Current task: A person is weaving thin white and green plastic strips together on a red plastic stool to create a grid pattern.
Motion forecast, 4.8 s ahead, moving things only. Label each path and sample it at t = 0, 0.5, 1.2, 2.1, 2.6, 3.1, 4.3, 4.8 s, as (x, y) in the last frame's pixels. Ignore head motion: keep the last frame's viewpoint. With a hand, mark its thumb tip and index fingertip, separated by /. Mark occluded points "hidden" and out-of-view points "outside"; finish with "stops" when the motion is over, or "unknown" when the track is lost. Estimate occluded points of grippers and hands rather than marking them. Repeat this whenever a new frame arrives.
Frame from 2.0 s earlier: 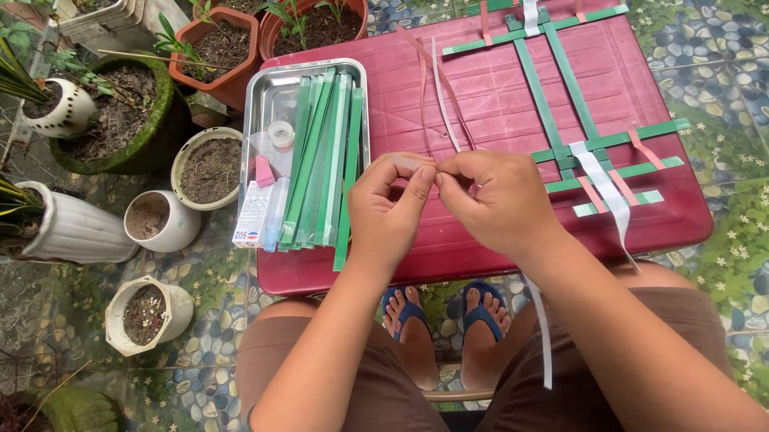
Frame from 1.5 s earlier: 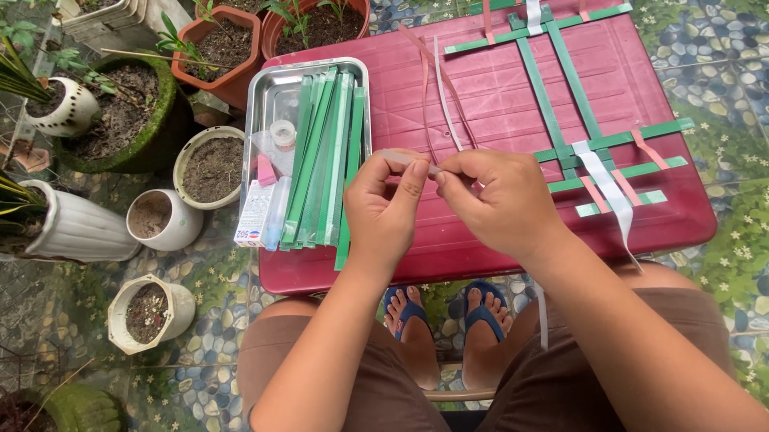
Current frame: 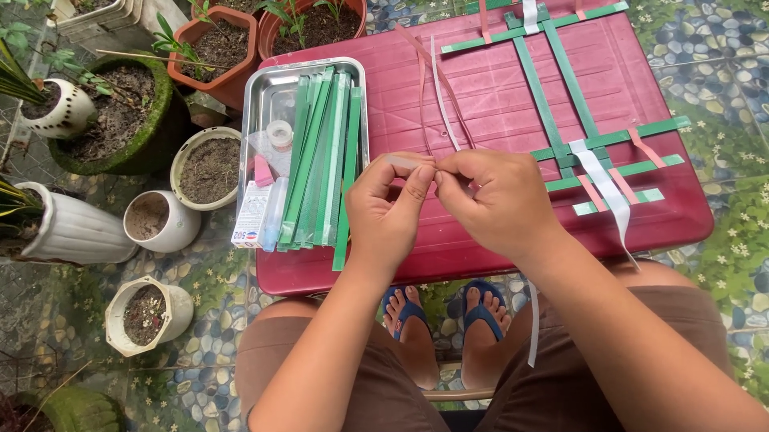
thin white plastic strip: (532, 292) (536, 291) (521, 283) (507, 279) (523, 282) (516, 282) (529, 290) (529, 289)
left hand: (428, 163)/(432, 177) (426, 163)/(425, 172) (426, 163)/(432, 177) (429, 162)/(429, 166) (444, 175)/(452, 162) (428, 161)/(434, 158) (429, 164)/(432, 169) (427, 165)/(433, 167)
right hand: (441, 171)/(436, 184) (442, 174)/(436, 182) (443, 171)/(436, 181) (441, 175)/(432, 183) (453, 169)/(448, 173) (440, 167)/(434, 176) stops

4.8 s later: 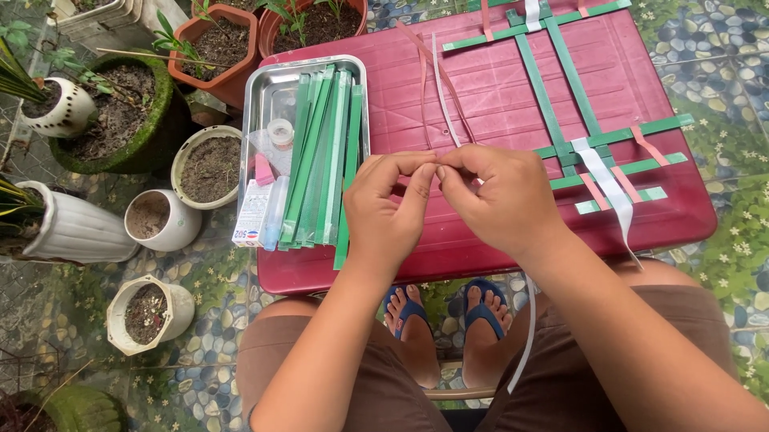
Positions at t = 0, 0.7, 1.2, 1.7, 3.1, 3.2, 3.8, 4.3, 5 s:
thin white plastic strip: (530, 288) (531, 283) (523, 278) (509, 273) (484, 140) (475, 151) (453, 89) (459, 62) (449, 75)
left hand: (428, 163)/(434, 165) (433, 166)/(440, 161) (441, 175)/(449, 161) (431, 170)/(441, 153) (352, 133)/(384, 144) (355, 127)/(397, 153) (366, 155)/(377, 148) (380, 156)/(395, 153) (368, 142)/(385, 146)
right hand: (445, 167)/(438, 175) (448, 169)/(444, 175) (454, 169)/(451, 179) (447, 166)/(441, 173) (494, 152)/(481, 140) (486, 164)/(473, 146) (533, 128)/(498, 129) (526, 120)/(509, 133) (529, 118)/(519, 135)

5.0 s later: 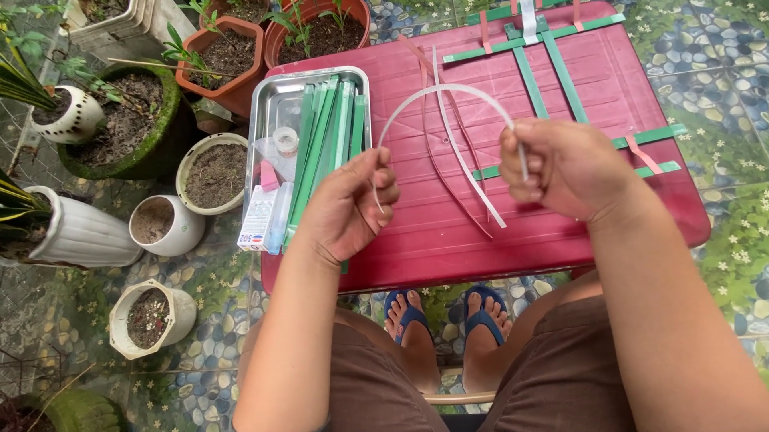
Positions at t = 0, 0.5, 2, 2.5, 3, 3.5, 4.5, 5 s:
thin white plastic strip: (447, 86) (528, 100) (377, 161) stops
thin white plastic strip: (452, 142) (452, 142) (451, 140) (422, 124) (557, 201) (543, 182) (552, 177) (548, 185)
left hand: (371, 149)/(387, 153) (389, 149)/(400, 142) (414, 186)/(411, 163) (332, 135)/(330, 129) (435, 174)/(435, 166) (429, 173)/(432, 165) (442, 184)/(445, 167) (427, 175)/(429, 166)
right hand: (525, 127)/(515, 143) (458, 185)/(455, 199) (507, 193)/(504, 166) (533, 138)/(530, 139) (447, 168)/(435, 152) (443, 165)/(445, 161) (451, 160)/(454, 168) (446, 168)/(446, 177)

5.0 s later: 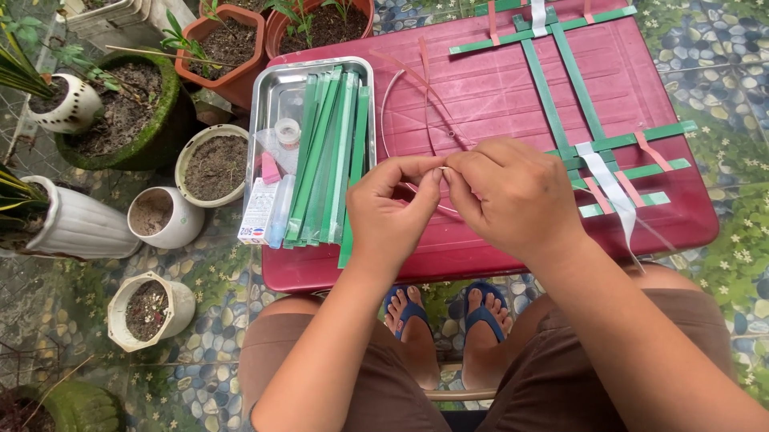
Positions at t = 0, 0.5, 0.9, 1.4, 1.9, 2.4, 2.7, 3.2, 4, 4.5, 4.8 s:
thin white plastic strip: (565, 180) (570, 194) (571, 190) (570, 195) (567, 190) (564, 183) (559, 180) (548, 178) (539, 173) (538, 170) (532, 170)

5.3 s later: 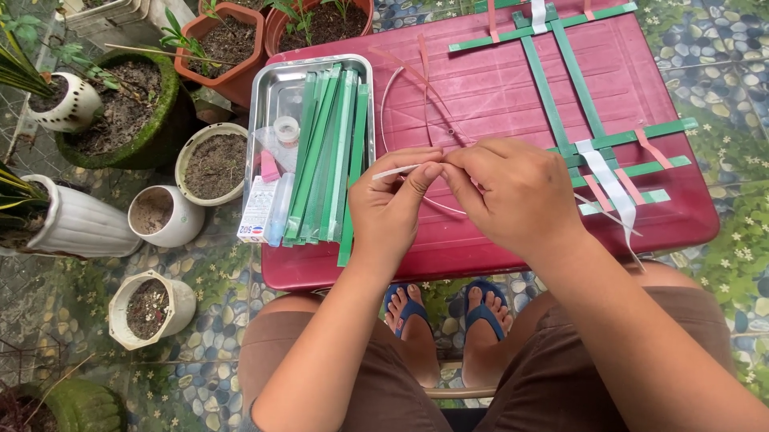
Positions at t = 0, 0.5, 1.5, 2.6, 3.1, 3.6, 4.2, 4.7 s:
thin white plastic strip: (519, 178) (507, 175) (494, 171) (485, 171) (473, 168) (472, 167) (457, 164) (448, 165)
left hand: (436, 163)/(436, 155) (430, 162)/(433, 156) (431, 161)/(437, 153) (439, 170)/(442, 165) (432, 164)/(440, 159) (442, 168)/(443, 166) (446, 168)/(445, 170) (433, 161)/(438, 161)

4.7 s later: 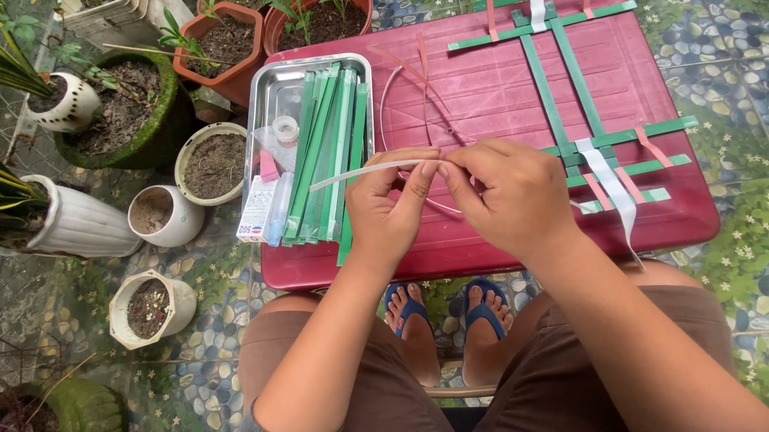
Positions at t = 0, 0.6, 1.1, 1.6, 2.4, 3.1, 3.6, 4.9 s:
thin white plastic strip: (447, 163) (442, 164) (430, 162) (423, 168) (424, 183) (404, 173) (378, 169) (358, 177)

